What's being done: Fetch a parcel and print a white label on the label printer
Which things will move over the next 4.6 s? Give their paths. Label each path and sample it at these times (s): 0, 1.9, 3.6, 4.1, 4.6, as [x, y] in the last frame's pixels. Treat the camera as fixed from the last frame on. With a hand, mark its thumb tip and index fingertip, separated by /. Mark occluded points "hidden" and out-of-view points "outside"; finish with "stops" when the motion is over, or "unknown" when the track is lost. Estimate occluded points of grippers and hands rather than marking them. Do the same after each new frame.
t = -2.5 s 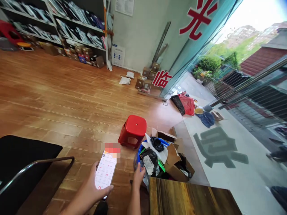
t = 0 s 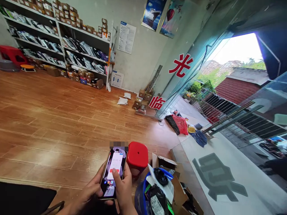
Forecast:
smartphone with white screen: [114, 172] outside stops

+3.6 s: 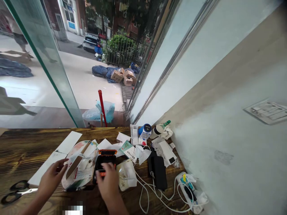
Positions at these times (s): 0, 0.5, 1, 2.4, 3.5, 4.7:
white label paper strip: [55, 158] [55, 158] [57, 157] [55, 187] [50, 213] outside
right hand: [100, 172]/[101, 165] [152, 167]/[151, 166] [142, 162]/[141, 161] [75, 184]/[69, 180] [78, 193]/[86, 182] outside

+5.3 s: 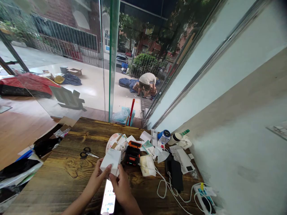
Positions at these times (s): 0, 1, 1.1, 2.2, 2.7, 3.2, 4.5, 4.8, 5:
white label paper strip: [111, 161] [118, 165] [117, 162] [112, 163] [113, 164] [118, 164] [117, 163] [117, 165] [115, 171]
left hand: [111, 164]/[108, 161] [116, 164]/[115, 162] [116, 166]/[116, 162] [110, 160]/[112, 156] [110, 161]/[112, 158] [113, 163]/[113, 162] [116, 169]/[115, 163] [113, 160]/[116, 167] [116, 164]/[116, 167]
right hand: [111, 174]/[111, 167] [111, 176]/[118, 160] [111, 175]/[118, 160] [120, 165]/[121, 167] [114, 168]/[116, 167] [119, 167]/[119, 161] [116, 176]/[118, 166] [115, 176]/[116, 165] [112, 180]/[116, 166]

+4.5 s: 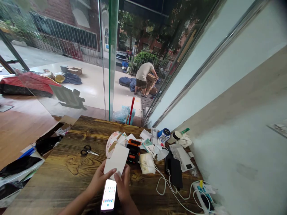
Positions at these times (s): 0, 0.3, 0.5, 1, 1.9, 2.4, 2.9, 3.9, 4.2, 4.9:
white label paper strip: [117, 161] [117, 163] [115, 169] [121, 164] [118, 166] [120, 168] [115, 168] [116, 156] [115, 162] [115, 170]
left hand: [115, 166]/[114, 161] [113, 158]/[116, 164] [115, 161]/[115, 164] [115, 165]/[118, 170] [120, 174]/[119, 164] [120, 168]/[121, 168] [116, 164]/[116, 163] [114, 166]/[114, 168] [114, 167]/[115, 165] [113, 168]/[113, 172]
right hand: [115, 173]/[118, 164] [114, 173]/[115, 163] [112, 177]/[115, 163] [115, 174]/[121, 163] [123, 172]/[125, 165] [119, 177]/[120, 171] [116, 178]/[122, 164] [116, 172]/[124, 160] [118, 171]/[120, 166] [119, 169]/[120, 167]

